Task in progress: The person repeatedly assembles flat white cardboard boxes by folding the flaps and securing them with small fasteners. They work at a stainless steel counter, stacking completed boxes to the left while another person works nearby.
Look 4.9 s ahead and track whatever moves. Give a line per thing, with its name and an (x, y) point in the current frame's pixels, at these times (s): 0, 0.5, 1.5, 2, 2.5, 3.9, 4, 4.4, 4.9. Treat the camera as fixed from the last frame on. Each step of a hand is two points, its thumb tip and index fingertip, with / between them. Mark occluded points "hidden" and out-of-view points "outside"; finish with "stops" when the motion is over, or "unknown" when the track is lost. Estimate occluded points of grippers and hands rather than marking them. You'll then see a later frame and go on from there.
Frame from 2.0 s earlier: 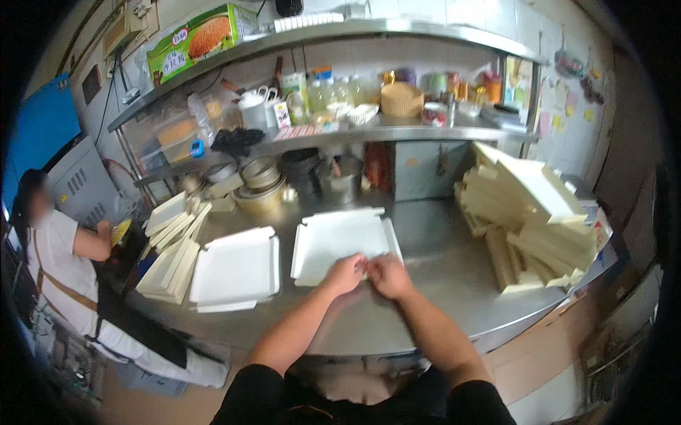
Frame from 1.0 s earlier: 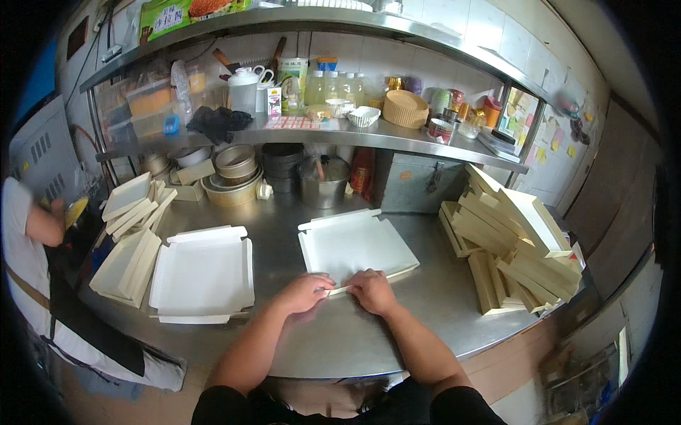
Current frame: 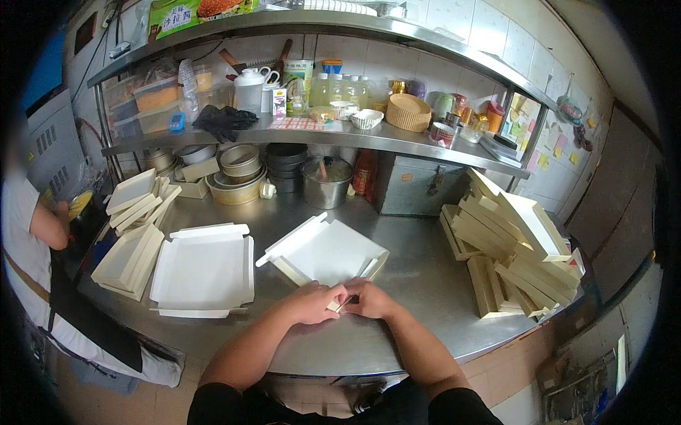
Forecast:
white cardboard box: (328, 258) (326, 258) (337, 259) (319, 253) (321, 252) (346, 258) stops
left hand: (338, 316)/(338, 301) (332, 316)/(331, 308) (322, 293)/(320, 291) (323, 297)/(319, 291) (325, 298)/(323, 286) (336, 319)/(335, 297) (334, 319)/(333, 299) (329, 316)/(327, 302) (324, 317)/(321, 309)
right hand: (343, 311)/(339, 299) (342, 314)/(338, 301) (346, 298)/(348, 293) (346, 307)/(343, 286) (344, 297)/(344, 288) (337, 301)/(337, 296) (338, 302)/(338, 296) (340, 316)/(334, 307) (339, 316)/(336, 308)

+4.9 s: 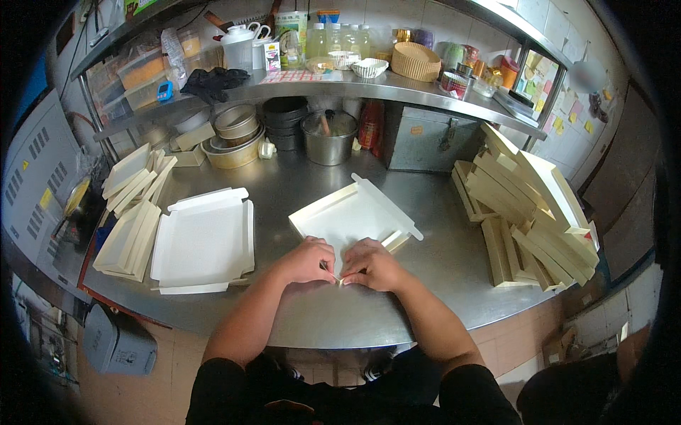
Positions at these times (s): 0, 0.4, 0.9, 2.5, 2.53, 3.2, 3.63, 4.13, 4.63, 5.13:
white cardboard box: (352, 220) (359, 223) (346, 242) (341, 205) (340, 206) (355, 209) (356, 209) (336, 220) (323, 229) (327, 226)
left hand: (332, 283)/(328, 275) (338, 281)/(333, 274) (308, 242)/(314, 244) (315, 233)/(313, 232) (315, 233)/(312, 232) (327, 256)/(336, 246) (338, 258)/(339, 247) (328, 275)/(333, 260) (323, 291)/(327, 270) (330, 286)/(331, 270)
right hand: (348, 283)/(344, 274) (349, 276)/(350, 270) (359, 258)/(360, 248) (373, 235)/(376, 231) (373, 235)/(375, 232) (361, 247)/(354, 242) (347, 255)/(344, 250) (344, 275)/(342, 270) (346, 285)/(341, 278) (347, 285)/(342, 277)

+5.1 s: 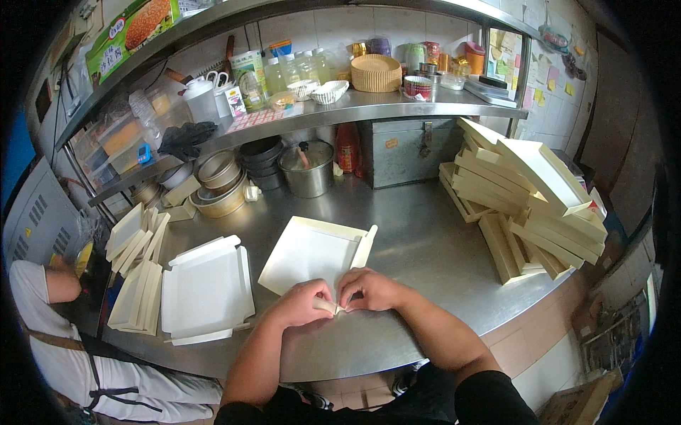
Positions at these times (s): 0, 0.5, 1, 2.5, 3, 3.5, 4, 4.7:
white cardboard box: (318, 258) (325, 255) (326, 255) (336, 248) (337, 238) (336, 243) (339, 246) (344, 251)
left hand: (332, 317)/(330, 300) (340, 314)/(337, 301) (336, 312)/(333, 306) (318, 287)/(317, 276) (348, 286)/(339, 280) (343, 286)/(335, 280) (343, 305)/(340, 281) (349, 304)/(344, 286)
right hand: (349, 312)/(343, 305) (346, 312)/(343, 301) (346, 314)/(341, 303) (379, 284)/(360, 278) (358, 284)/(356, 268) (353, 288)/(352, 267) (354, 304)/(348, 281) (360, 311)/(350, 288)

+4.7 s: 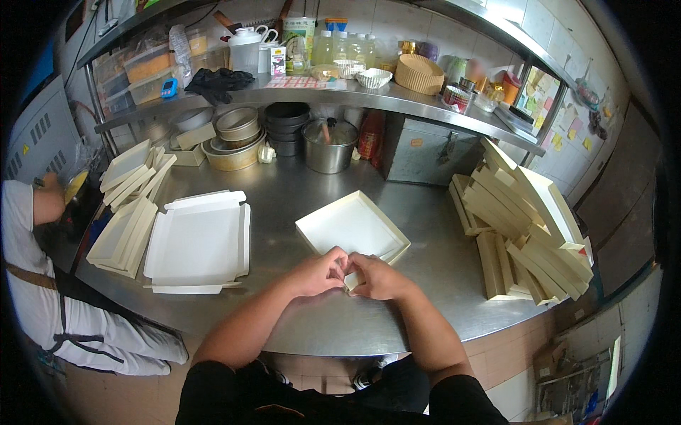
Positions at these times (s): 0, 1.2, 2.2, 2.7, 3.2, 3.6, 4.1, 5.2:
white cardboard box: (352, 231) (343, 235) (345, 231) (158, 214) (113, 227) stops
white cardboard box: (199, 242) (199, 242) (199, 242) (199, 242) (199, 242) (198, 238) (293, 223) (354, 219)
left hand: (343, 284)/(342, 266) (327, 298)/(328, 288) (335, 294)/(332, 284) (156, 256)/(150, 246) (151, 255)/(149, 242) (199, 284)/(199, 277) (301, 249)/(300, 238) (322, 264)/(321, 258)
right hand: (352, 293)/(347, 269) (350, 306)/(342, 289) (344, 285)/(349, 275) (354, 253)/(356, 252) (348, 260)/(351, 258) (345, 260)/(348, 259) (362, 244)/(365, 234) (343, 262)/(342, 257)

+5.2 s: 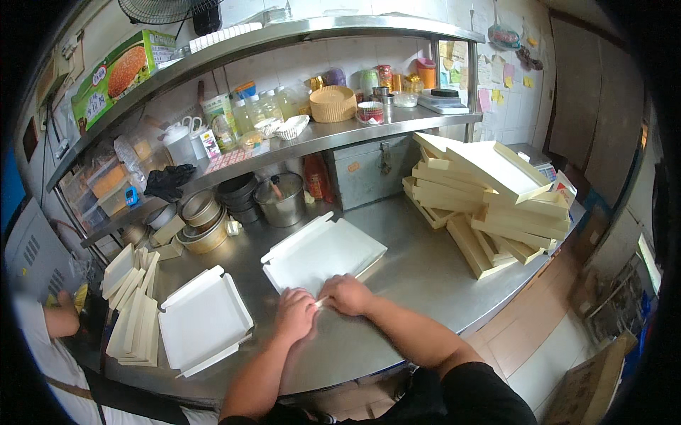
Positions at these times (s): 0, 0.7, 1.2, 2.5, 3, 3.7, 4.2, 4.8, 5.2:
white cardboard box: (325, 257) (326, 253) (306, 273) (315, 263) (314, 264) (302, 262) (325, 262) (326, 268) (314, 277)
left hand: (311, 306)/(309, 301) (320, 307)/(317, 300) (325, 330)/(326, 311) (320, 313)/(316, 306) (309, 304)/(311, 301) (314, 299)/(304, 295) (336, 313)/(327, 304) (333, 314)/(330, 311) (333, 325)/(329, 320)
right hand: (330, 298)/(327, 294) (328, 300)/(327, 294) (334, 322)/(324, 306) (339, 299)/(341, 292) (333, 305)/(337, 300) (332, 302)/(330, 289) (332, 300)/(330, 295) (345, 308)/(343, 301) (349, 327)/(342, 321)

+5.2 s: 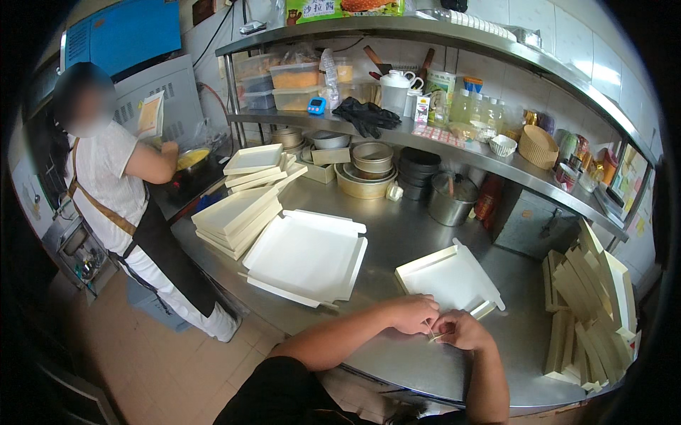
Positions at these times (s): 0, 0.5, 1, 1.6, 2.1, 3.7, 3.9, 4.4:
white cardboard box: (447, 284) (446, 283) (453, 283) (454, 276) (440, 283) (445, 267) (460, 277) (463, 273)
left hand: (425, 333)/(426, 326) (421, 338)/(424, 327) (422, 334)/(423, 330) (404, 299)/(414, 295) (409, 298)/(412, 284) (413, 287)/(412, 284) (429, 308)/(429, 305) (430, 309)/(433, 303)
right hand: (437, 343)/(437, 335) (435, 344)/(435, 338) (435, 340)/(433, 331) (449, 314)/(455, 311) (456, 308)/(463, 299) (465, 300)/(466, 301) (442, 311)/(441, 306) (438, 311)/(439, 307)

